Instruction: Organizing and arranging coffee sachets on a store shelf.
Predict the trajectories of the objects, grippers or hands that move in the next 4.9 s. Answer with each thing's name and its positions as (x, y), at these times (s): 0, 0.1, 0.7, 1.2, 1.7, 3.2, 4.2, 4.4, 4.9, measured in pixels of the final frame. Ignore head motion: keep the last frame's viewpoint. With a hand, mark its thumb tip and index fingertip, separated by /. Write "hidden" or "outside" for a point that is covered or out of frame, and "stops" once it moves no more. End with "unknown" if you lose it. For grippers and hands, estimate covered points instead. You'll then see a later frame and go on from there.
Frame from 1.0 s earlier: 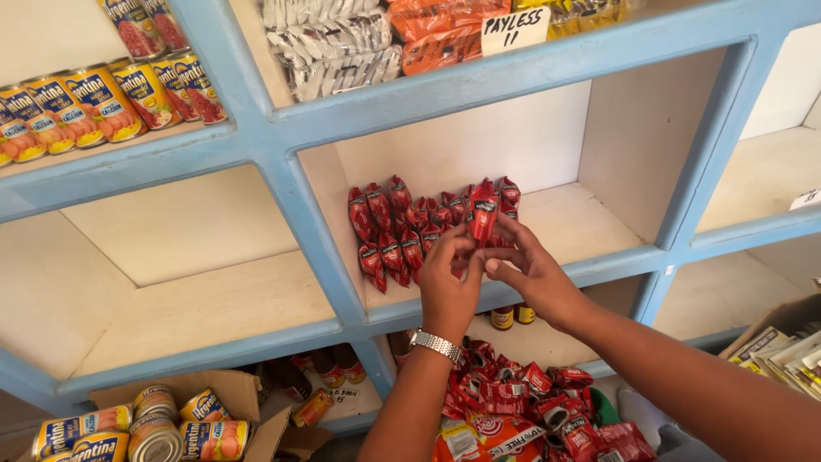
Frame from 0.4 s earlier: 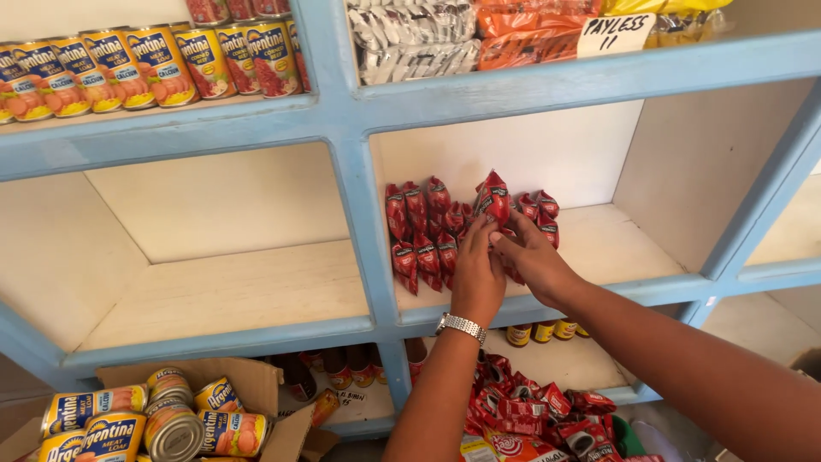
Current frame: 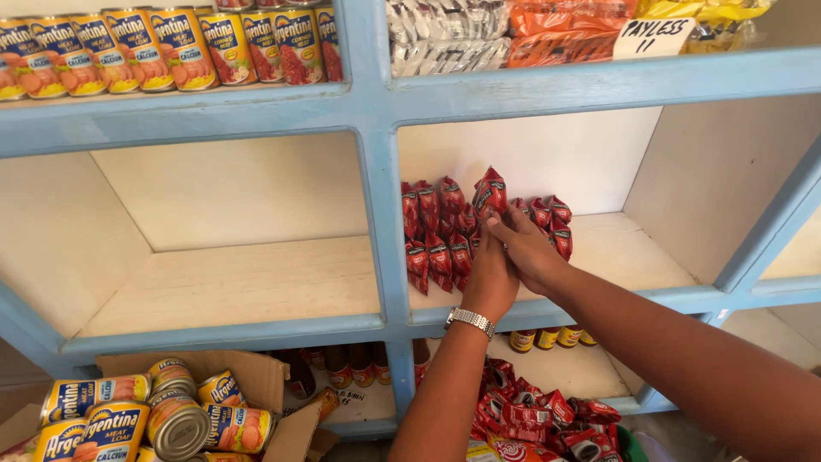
red coffee sachet: (490, 195) (486, 198) (476, 197) (476, 195) (469, 196) (480, 208) stops
left hand: (510, 251)/(499, 212) (508, 250)/(496, 213) (493, 250)/(482, 207) (492, 251)/(478, 210) (490, 243)/(474, 201) (599, 343)/(613, 343) outside/(648, 454) (618, 461)/(629, 440) (555, 416)/(564, 395)
right hand: (492, 218)/(493, 205) (487, 217)/(483, 208) (473, 204)/(472, 203) (474, 189)/(489, 182) (469, 199)/(476, 179) (608, 359)/(596, 350) (614, 439)/(595, 432) (611, 436)/(593, 431) (578, 390)/(570, 389)

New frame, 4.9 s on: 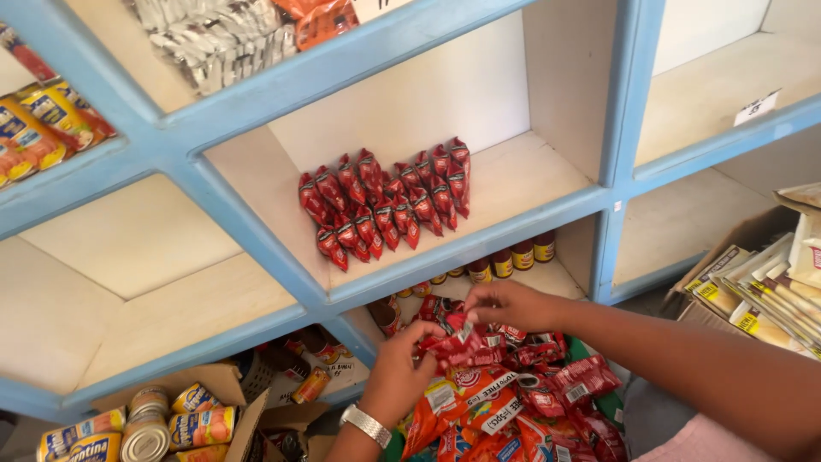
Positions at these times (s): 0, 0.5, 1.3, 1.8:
red coffee sachet: (453, 336) (455, 313) (447, 283) (438, 272)
left hand: (433, 350)/(439, 329) (432, 330)/(429, 324) (419, 310)/(424, 315) (416, 303)/(420, 312)
right hand: (472, 319)/(470, 319) (475, 282)/(471, 288) (475, 252)/(469, 260) (477, 266)/(477, 271)

